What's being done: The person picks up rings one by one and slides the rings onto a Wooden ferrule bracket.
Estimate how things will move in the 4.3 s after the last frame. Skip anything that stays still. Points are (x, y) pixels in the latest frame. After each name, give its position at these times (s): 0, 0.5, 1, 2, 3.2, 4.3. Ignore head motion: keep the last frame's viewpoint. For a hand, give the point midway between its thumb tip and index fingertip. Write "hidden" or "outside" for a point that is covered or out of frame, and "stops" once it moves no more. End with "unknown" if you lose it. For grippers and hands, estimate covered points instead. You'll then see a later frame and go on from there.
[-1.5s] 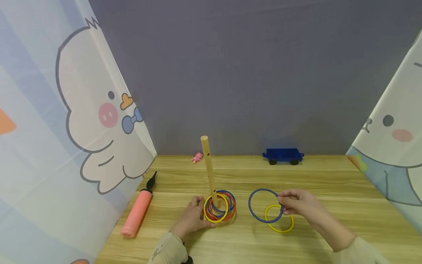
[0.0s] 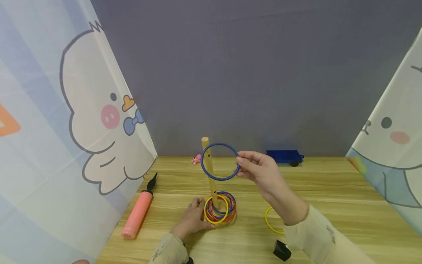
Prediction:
blue plastic ring: (220, 161) (216, 151) (212, 148) (217, 163) (219, 207) (216, 211)
right hand: (238, 159) (233, 151) (229, 149) (231, 163) (234, 202) (294, 222)

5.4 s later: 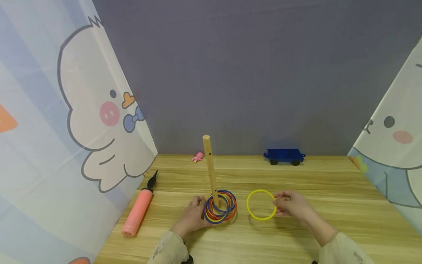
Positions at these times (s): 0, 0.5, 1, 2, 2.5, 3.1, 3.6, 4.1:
yellow plastic ring: (262, 205) (249, 193) (239, 185) (222, 160) (213, 149) (213, 151) (217, 165) (219, 191)
right hand: (275, 204) (263, 191) (254, 182) (239, 157) (230, 147) (228, 150) (231, 165) (231, 191)

